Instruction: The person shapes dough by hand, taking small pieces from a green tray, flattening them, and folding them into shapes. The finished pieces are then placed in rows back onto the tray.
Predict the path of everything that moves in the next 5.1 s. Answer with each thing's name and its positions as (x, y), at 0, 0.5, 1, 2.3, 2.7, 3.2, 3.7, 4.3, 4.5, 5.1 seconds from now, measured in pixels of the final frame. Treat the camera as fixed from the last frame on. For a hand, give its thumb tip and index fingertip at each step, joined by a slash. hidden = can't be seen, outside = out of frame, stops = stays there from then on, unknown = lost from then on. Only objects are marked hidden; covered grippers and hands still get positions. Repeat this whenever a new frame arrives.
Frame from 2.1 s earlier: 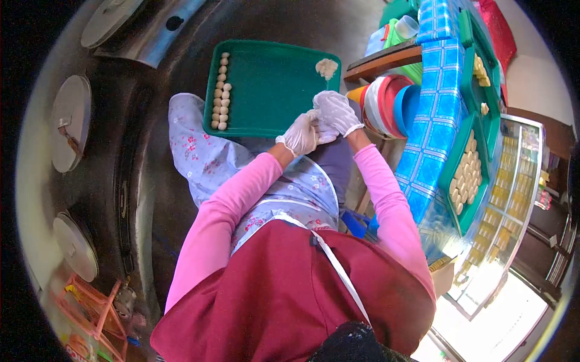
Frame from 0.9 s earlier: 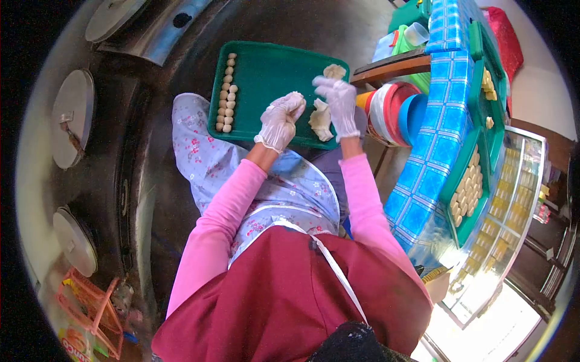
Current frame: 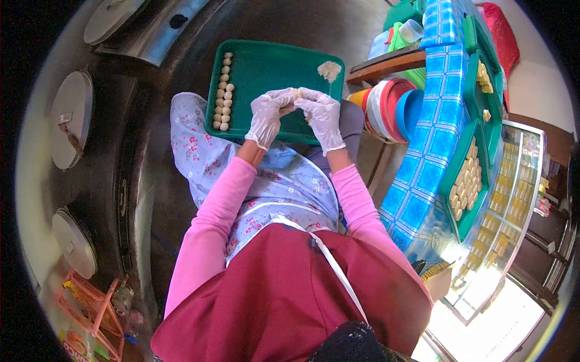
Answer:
large pale dough lump: (316, 117) (316, 117) (316, 117) (316, 117) (316, 117) (316, 117) (328, 123) (326, 119) (328, 125) (317, 119)
small dough ball: (297, 94) (293, 95) (291, 98) (274, 93) (239, 80) (232, 81) stops
small dough ball: hidden hidden hidden hidden hidden hidden hidden hidden (331, 102) (292, 94)
left hand: (290, 94)/(291, 91) (289, 93)/(290, 88) (291, 101)/(291, 98) (273, 97)/(269, 85) (230, 104)/(231, 96) (261, 111)/(266, 109) (323, 112)/(332, 110) (321, 112)/(327, 111) (322, 107)/(330, 109) (286, 94)/(286, 87)
right hand: (300, 102)/(301, 96) (322, 79)/(324, 80) (301, 96)/(297, 96) (278, 95)/(273, 90) (239, 72)/(238, 70) (300, 84)/(296, 84) (322, 106)/(322, 97) (334, 122)/(334, 124) (336, 108)/(334, 102) (325, 71)/(326, 71)

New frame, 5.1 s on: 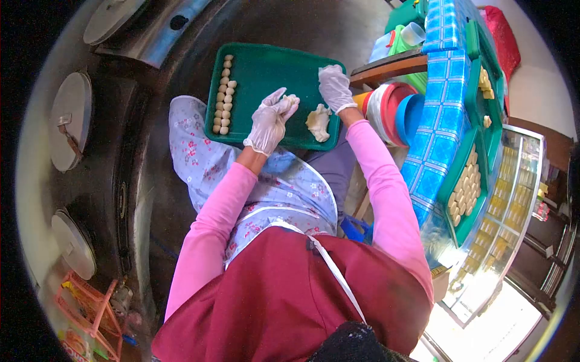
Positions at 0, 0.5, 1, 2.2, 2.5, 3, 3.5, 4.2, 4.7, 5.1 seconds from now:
small dough ball: (292, 100) (293, 98) (301, 111) (245, 99) (269, 96) (283, 101) (288, 102) (285, 103) (307, 107) (321, 110)
left hand: (286, 99)/(286, 92) (288, 96)/(286, 92) (304, 110)/(300, 106) (245, 104)/(239, 92) (270, 103)/(266, 92) (280, 104)/(278, 97) (281, 101)/(280, 93) (288, 112)/(280, 94) (289, 108)/(289, 105) (318, 106)/(322, 105)
right hand: (326, 76)/(326, 75) (303, 95)/(300, 90) (323, 127)/(325, 127) (252, 81)/(249, 80) (274, 98)/(274, 94) (288, 104)/(288, 100) (295, 100)/(296, 94) (291, 105)/(286, 100) (324, 103)/(324, 96) (326, 113)/(330, 112)

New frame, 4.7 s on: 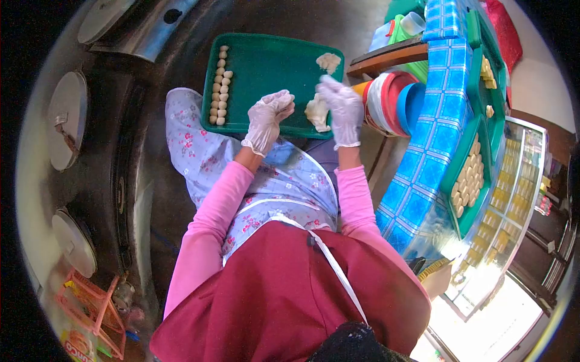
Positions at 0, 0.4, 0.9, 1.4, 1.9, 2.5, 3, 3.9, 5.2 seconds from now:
small dough ball: (304, 95) (320, 98) (321, 97) (309, 95) (268, 81) (228, 67) stops
left hand: (286, 97)/(286, 93) (316, 94)/(320, 93) (316, 95)/(319, 90) (305, 95)/(307, 88) (258, 86)/(264, 86) (241, 100)/(247, 99) (315, 108)/(325, 112) (305, 94)/(308, 87) (299, 92)/(297, 89)
right hand: (322, 91)/(322, 84) (325, 101)/(329, 100) (343, 94)/(342, 87) (312, 98)/(312, 93) (275, 77)/(271, 72) (243, 63)/(240, 59) (319, 100)/(322, 99) (323, 95)/(320, 91) (323, 103)/(324, 110)

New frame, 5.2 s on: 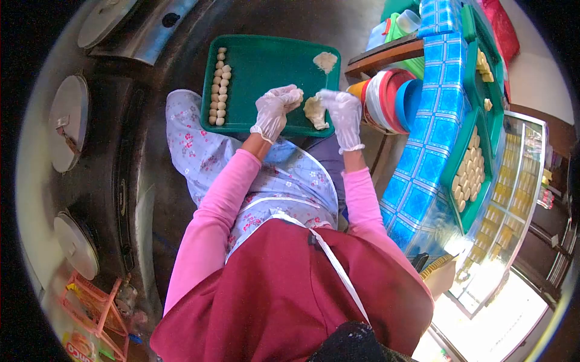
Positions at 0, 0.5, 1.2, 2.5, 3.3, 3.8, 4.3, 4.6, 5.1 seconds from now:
small dough ball: (298, 93) (313, 107) (318, 104) (304, 97) (289, 95) (243, 78) (225, 62) stops
left hand: (296, 90)/(295, 87) (316, 107)/(316, 104) (311, 105)/(312, 98) (297, 91)/(300, 90) (284, 93)/(284, 90) (244, 84)/(238, 77) (248, 98)/(251, 95) (278, 105)/(280, 101) (321, 102)/(325, 102)
right hand: (321, 100)/(322, 107) (324, 123)/(326, 123) (327, 105)/(326, 98) (315, 96)/(312, 93) (291, 97)/(288, 92) (246, 71)/(244, 72) (228, 58)/(226, 54) (314, 84)/(309, 82) (322, 105)/(328, 104)

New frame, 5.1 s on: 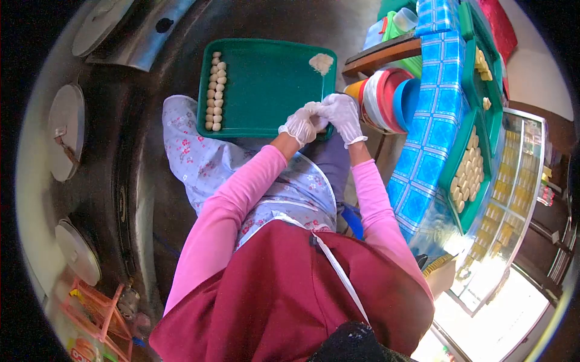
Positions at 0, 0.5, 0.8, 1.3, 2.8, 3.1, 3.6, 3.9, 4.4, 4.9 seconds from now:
large pale dough lump: (318, 119) (315, 110) (307, 112) (307, 112) (307, 112) (307, 112) (317, 108) (320, 114) (312, 121) (312, 121)
small dough ball: hidden (316, 89) (277, 98) hidden (292, 91) (299, 95) (309, 110) (312, 109) (307, 101) (304, 104)
left hand: (318, 105)/(322, 104) (312, 108)/(318, 107) (249, 107)/(255, 105) (281, 106)/(286, 105) (285, 86)/(286, 86) (292, 93)/(295, 93) (314, 107)/(312, 105) (314, 110)/(313, 105) (306, 106)/(307, 96) (297, 102)/(300, 99)
right hand: (319, 108)/(325, 107) (326, 85)/(320, 85) (283, 105)/(285, 106) (305, 90)/(307, 90) (298, 93)/(298, 84) (305, 100)/(304, 97) (317, 128)/(319, 128) (349, 114)/(344, 106) (314, 101)/(316, 95) (310, 108)/(311, 103)

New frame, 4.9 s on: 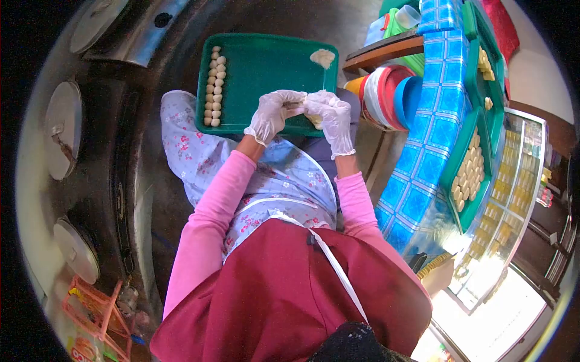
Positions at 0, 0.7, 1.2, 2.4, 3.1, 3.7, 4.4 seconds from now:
large pale dough lump: (314, 119) (314, 119) (312, 106) stops
small dough ball: (305, 100) (301, 99) (296, 98) (310, 101) (281, 82) (222, 52) (222, 53)
left hand: (298, 98)/(301, 95) (294, 94)/(296, 91) (289, 95)/(292, 92) (307, 103)/(310, 99) (285, 91)/(271, 74) (236, 98)/(238, 93) (317, 106)/(324, 108)
right hand: (312, 104)/(312, 99) (308, 100)/(305, 96) (316, 113)/(321, 114) (314, 99)/(312, 98) (287, 85)/(284, 77) (225, 49)/(226, 51) (320, 98)/(323, 98)

